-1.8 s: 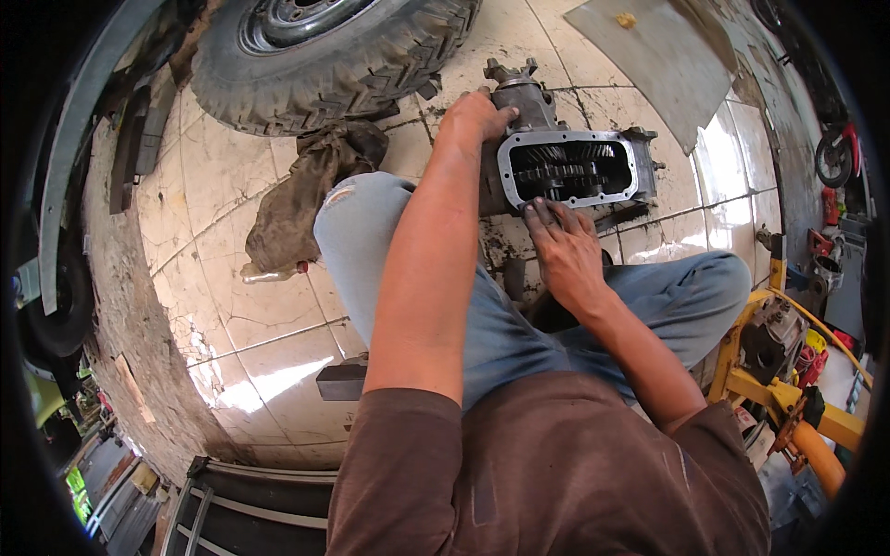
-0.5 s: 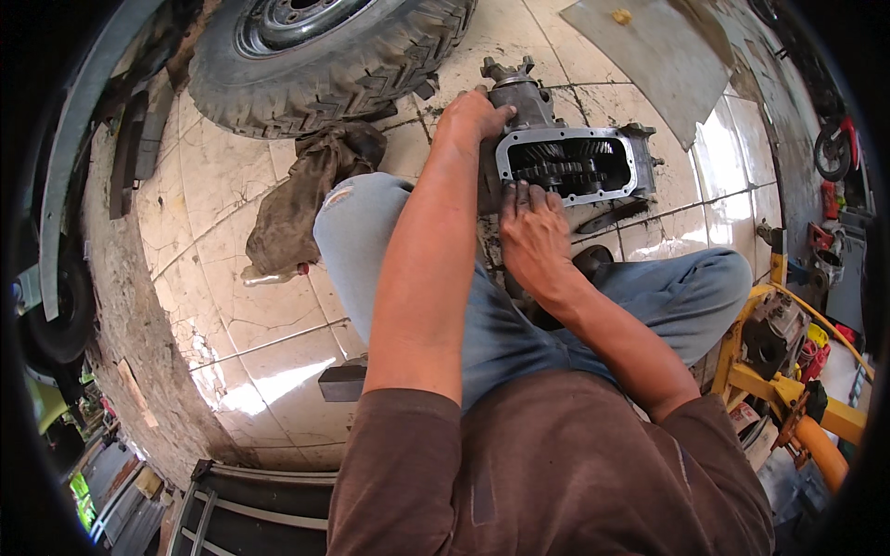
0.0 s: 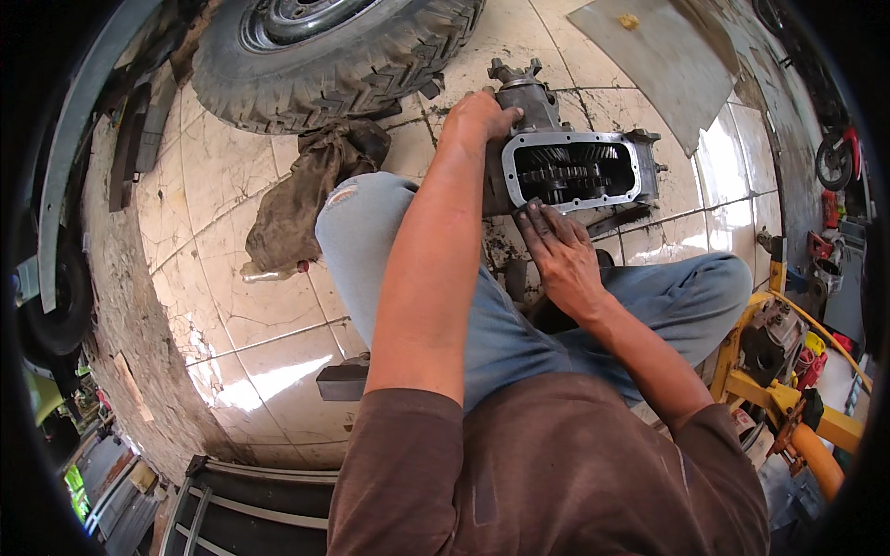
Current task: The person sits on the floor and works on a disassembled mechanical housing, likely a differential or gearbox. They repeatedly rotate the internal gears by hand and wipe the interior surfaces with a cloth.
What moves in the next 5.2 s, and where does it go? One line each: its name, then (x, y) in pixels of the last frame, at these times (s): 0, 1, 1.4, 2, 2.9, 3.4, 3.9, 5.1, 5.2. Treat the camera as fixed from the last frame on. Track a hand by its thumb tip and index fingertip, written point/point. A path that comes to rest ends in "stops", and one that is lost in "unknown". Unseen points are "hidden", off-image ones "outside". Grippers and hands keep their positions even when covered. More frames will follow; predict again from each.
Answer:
open metal gearbox housing: (570, 167) (567, 163) (568, 163) (569, 163) (559, 166) (551, 167) stops
small gray wiping pad: (528, 206) (521, 187) (534, 202) (531, 193) (566, 198) (622, 193) (633, 152) (626, 159) (629, 159)
left hand: (518, 113)/(486, 100) (516, 111)/(484, 98) (516, 111)/(484, 96) (516, 111)/(483, 97) (509, 113)/(475, 92) (500, 113)/(466, 90) (487, 110)/(460, 87) (491, 112)/(459, 88) (497, 113)/(463, 89)
right hand: (540, 249)/(525, 211) (534, 232)/(516, 192) (541, 240)/(529, 201) (548, 238)/(535, 197) (574, 236)/(573, 200) (611, 214)/(622, 188) (619, 170)/(629, 153) (623, 178)/(623, 156) (625, 181)/(626, 158)

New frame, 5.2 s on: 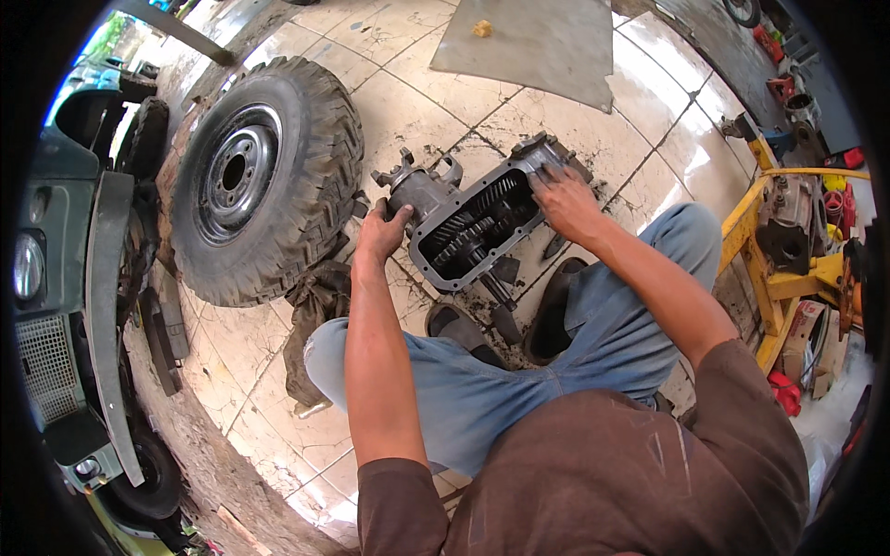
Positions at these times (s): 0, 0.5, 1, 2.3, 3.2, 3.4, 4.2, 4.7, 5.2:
small gray wiping pad: (537, 172) (535, 167) (513, 163) (498, 169) (524, 158) (545, 179) (539, 163) (554, 187) (558, 183)
right hand: (543, 196)/(534, 172) (536, 182)/(533, 170) (516, 180)/(502, 168) (511, 181)/(491, 172) (533, 176)/(522, 165) (551, 193)/(542, 185) (547, 182)/(539, 174) (558, 196)/(549, 187) (564, 197)/(556, 188)

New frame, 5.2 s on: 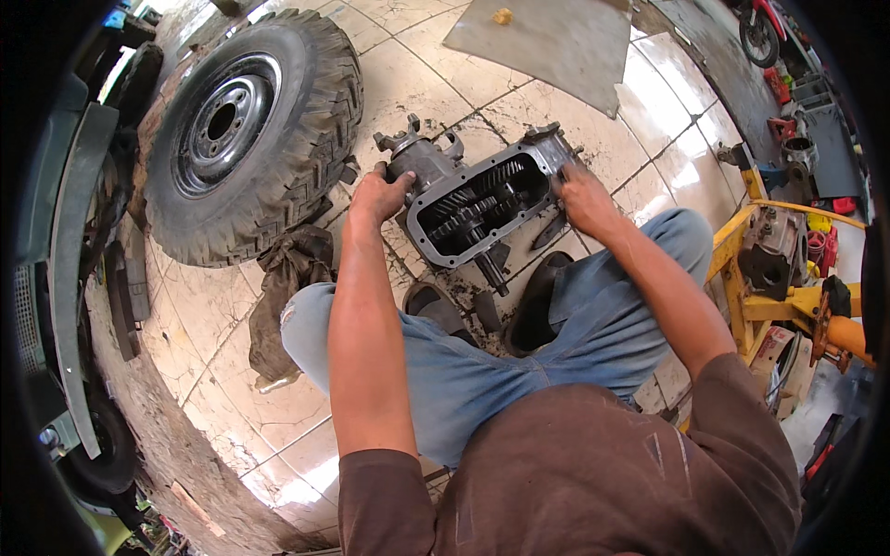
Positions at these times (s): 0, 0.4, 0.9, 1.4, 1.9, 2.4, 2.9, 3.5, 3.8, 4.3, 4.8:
small gray wiping pad: (560, 175) (556, 168) (561, 174) (555, 180) (482, 237) (529, 211) (455, 261) (497, 235) (562, 180) (549, 172) (544, 150)
right hand: (564, 190)/(556, 180) (560, 189)/(558, 185) (563, 192)/(558, 181) (558, 197)/(550, 181) (509, 264)/(490, 238) (545, 234)/(531, 208) (484, 287)/(462, 262) (514, 260)/(496, 236) (566, 199)/(556, 182) (562, 193)/(552, 177) (556, 177)/(545, 164)

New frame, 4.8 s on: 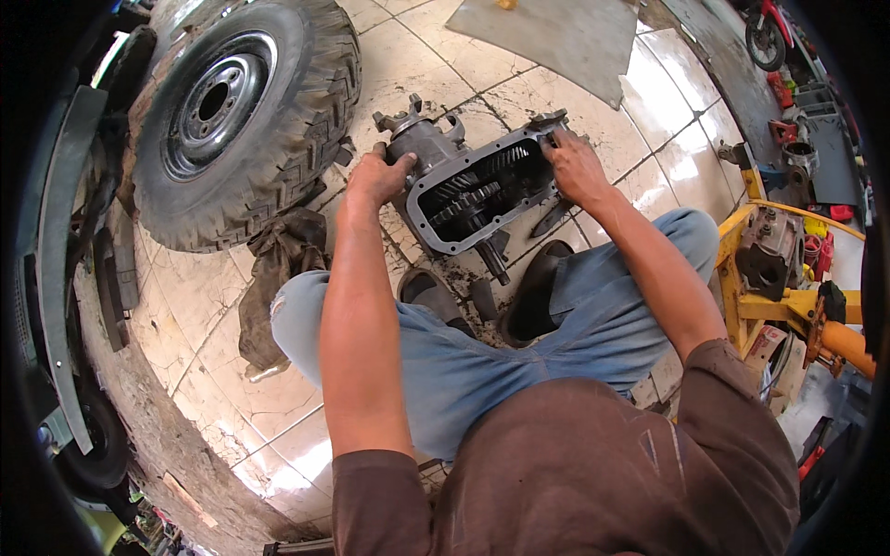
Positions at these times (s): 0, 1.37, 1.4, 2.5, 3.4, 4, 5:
small gray wiping pad: (548, 139) (549, 142) (547, 137) (550, 147) (532, 132) (469, 151) (524, 205)
right hand: (559, 167)/(548, 153) (556, 162)/(550, 157) (558, 162)/(549, 152) (555, 166)/(545, 149) (537, 150)/(523, 138) (494, 164)/(473, 154) (535, 231)/(524, 210)

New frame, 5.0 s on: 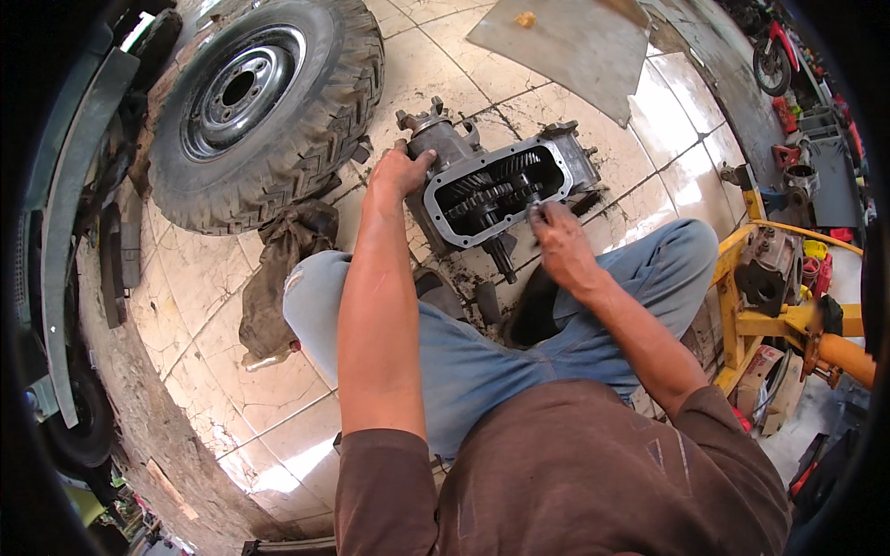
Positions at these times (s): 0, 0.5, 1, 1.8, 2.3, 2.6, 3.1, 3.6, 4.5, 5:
small gray wiping pad: (535, 207) (476, 245) (466, 245) (452, 233) (553, 194) (569, 166) (526, 142) (456, 163) (460, 237) (551, 187)
right hand: (545, 232)/(535, 212) (496, 273)/(475, 249) (487, 276)/(471, 244) (471, 267)/(457, 234) (561, 217)/(551, 194) (570, 185)/(561, 172) (528, 152)/(527, 150) (469, 186)/(462, 181) (486, 264)/(466, 243) (566, 209)/(550, 186)

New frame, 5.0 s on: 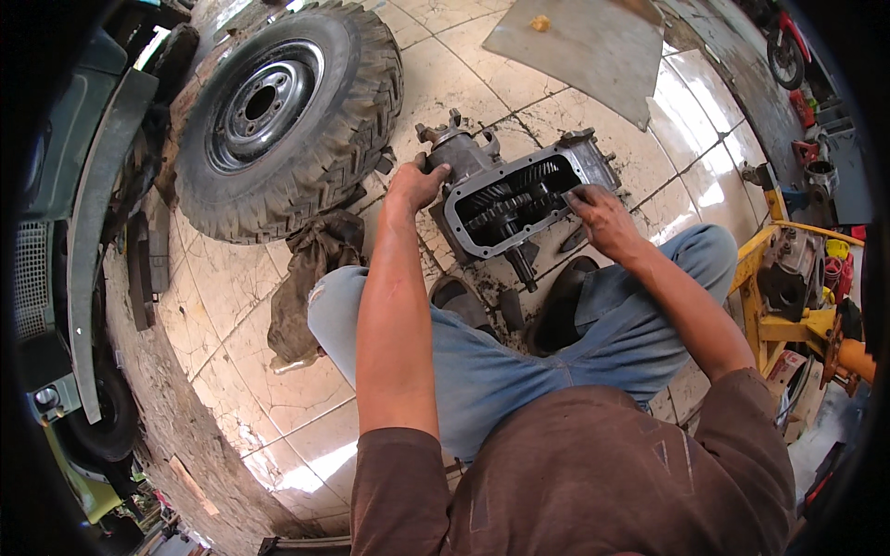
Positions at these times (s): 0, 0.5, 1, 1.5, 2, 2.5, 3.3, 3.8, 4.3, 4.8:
small gray wiping pad: (570, 195) (599, 174) (553, 153) (477, 179) (475, 244) (554, 220) (557, 151) (472, 184) (472, 233) (581, 201)
right hand: (586, 216)/(569, 195) (605, 197)/(595, 170) (565, 175)/(554, 151) (492, 199)/(478, 181) (504, 278)/(476, 251) (571, 247)/(553, 224) (566, 172)/(553, 153) (484, 204)/(474, 192) (504, 267)/(475, 241) (584, 231)/(572, 204)

